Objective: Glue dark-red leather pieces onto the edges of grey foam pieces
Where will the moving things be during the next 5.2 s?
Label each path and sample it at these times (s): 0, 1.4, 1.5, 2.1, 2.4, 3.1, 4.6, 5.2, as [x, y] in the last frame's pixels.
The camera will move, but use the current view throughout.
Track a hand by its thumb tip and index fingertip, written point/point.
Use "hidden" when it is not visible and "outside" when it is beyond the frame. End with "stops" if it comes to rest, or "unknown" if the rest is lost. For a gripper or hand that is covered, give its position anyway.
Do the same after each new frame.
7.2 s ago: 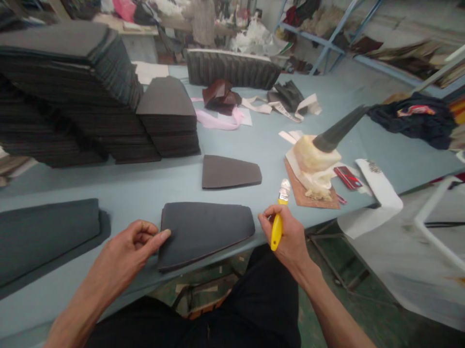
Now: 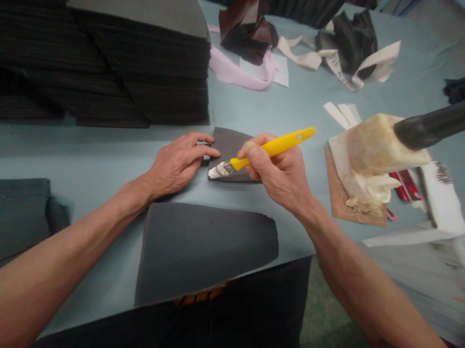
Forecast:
yellow-handled glue brush: [262, 152] [314, 159] [321, 159] [375, 156] [344, 127] [252, 94] [310, 117] [353, 134]
right hand: [246, 144]/[242, 164] [303, 150]/[288, 167] [312, 150]/[297, 167] [367, 143]/[343, 162] [341, 107]/[313, 137] [240, 73]/[240, 109] [301, 106]/[289, 128] [339, 124]/[333, 144]

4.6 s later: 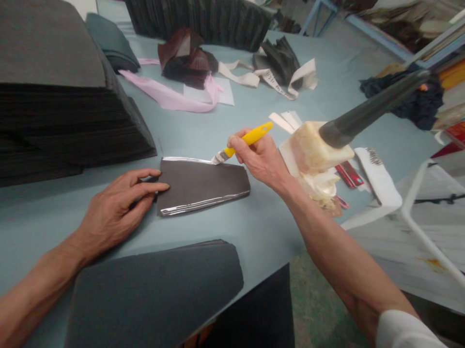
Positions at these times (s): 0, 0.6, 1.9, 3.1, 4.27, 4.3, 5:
yellow-handled glue brush: [243, 142] [285, 149] [191, 197] [296, 175] [195, 195] [192, 196] [156, 195]
left hand: [151, 195]/[166, 188] [152, 194]/[166, 188] [150, 195]/[172, 187] [152, 193]/[170, 186] [149, 196]/[175, 187] stops
right hand: [226, 137]/[232, 152] [270, 144]/[274, 159] [155, 205]/[182, 205] [275, 169]/[284, 183] [163, 203]/[192, 203] [159, 204]/[188, 204] [109, 199]/[153, 207]

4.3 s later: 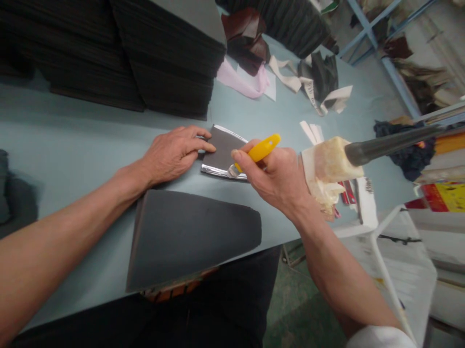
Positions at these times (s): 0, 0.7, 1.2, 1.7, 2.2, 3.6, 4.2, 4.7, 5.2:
yellow-handled glue brush: [254, 157] [237, 143] [246, 149] [243, 154] [250, 154] [306, 169] [326, 179] [289, 173] [292, 179]
right hand: [231, 153]/[239, 165] [212, 132]/[218, 155] [231, 134]/[234, 158] [232, 138]/[234, 158] [235, 137]/[235, 159] [301, 156]/[290, 172] [318, 164]/[308, 179] [311, 157]/[289, 170] [304, 157]/[292, 174]

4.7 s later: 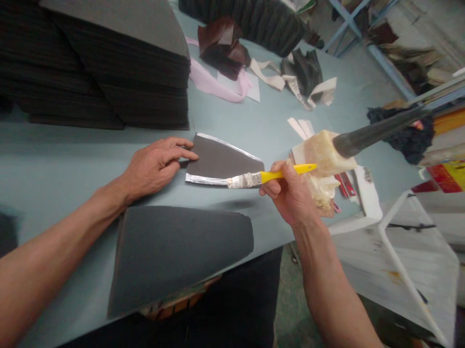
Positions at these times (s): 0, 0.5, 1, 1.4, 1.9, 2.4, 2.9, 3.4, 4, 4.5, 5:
yellow-handled glue brush: [272, 176] [278, 180] [283, 187] [281, 191] [291, 200] [297, 209] [296, 220] [291, 223] [288, 219] [287, 215] [344, 201]
left hand: [177, 161]/[197, 159] [177, 160]/[196, 160] [177, 159]/[194, 158] [178, 158]/[193, 158] [179, 158]/[192, 157] [178, 157]/[190, 155] [178, 158]/[189, 155] [179, 158]/[189, 155] [180, 159]/[189, 157] [200, 156]/[183, 149] [199, 153]/[184, 152]
right hand: [288, 158]/[273, 172] [285, 158]/[278, 175] [292, 164]/[284, 184] [295, 172]/[286, 189] [308, 186]/[293, 195] [304, 199]/[301, 209] [298, 201]/[296, 214] [295, 200]/[291, 216] [296, 199]/[288, 213] [296, 198]/[289, 211] [343, 191]/[322, 185]

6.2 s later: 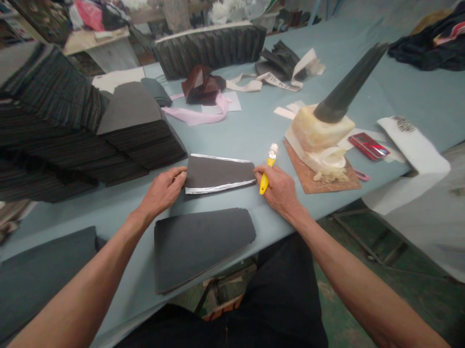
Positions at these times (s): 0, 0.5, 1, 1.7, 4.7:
small brownish-grey foam piece: [219, 174] [219, 172] [219, 173] [221, 174] [125, 302]
right hand: [257, 175]/[254, 173] [257, 175]/[255, 174] [258, 174]/[255, 173] [259, 174]/[256, 174] [240, 325]/outside

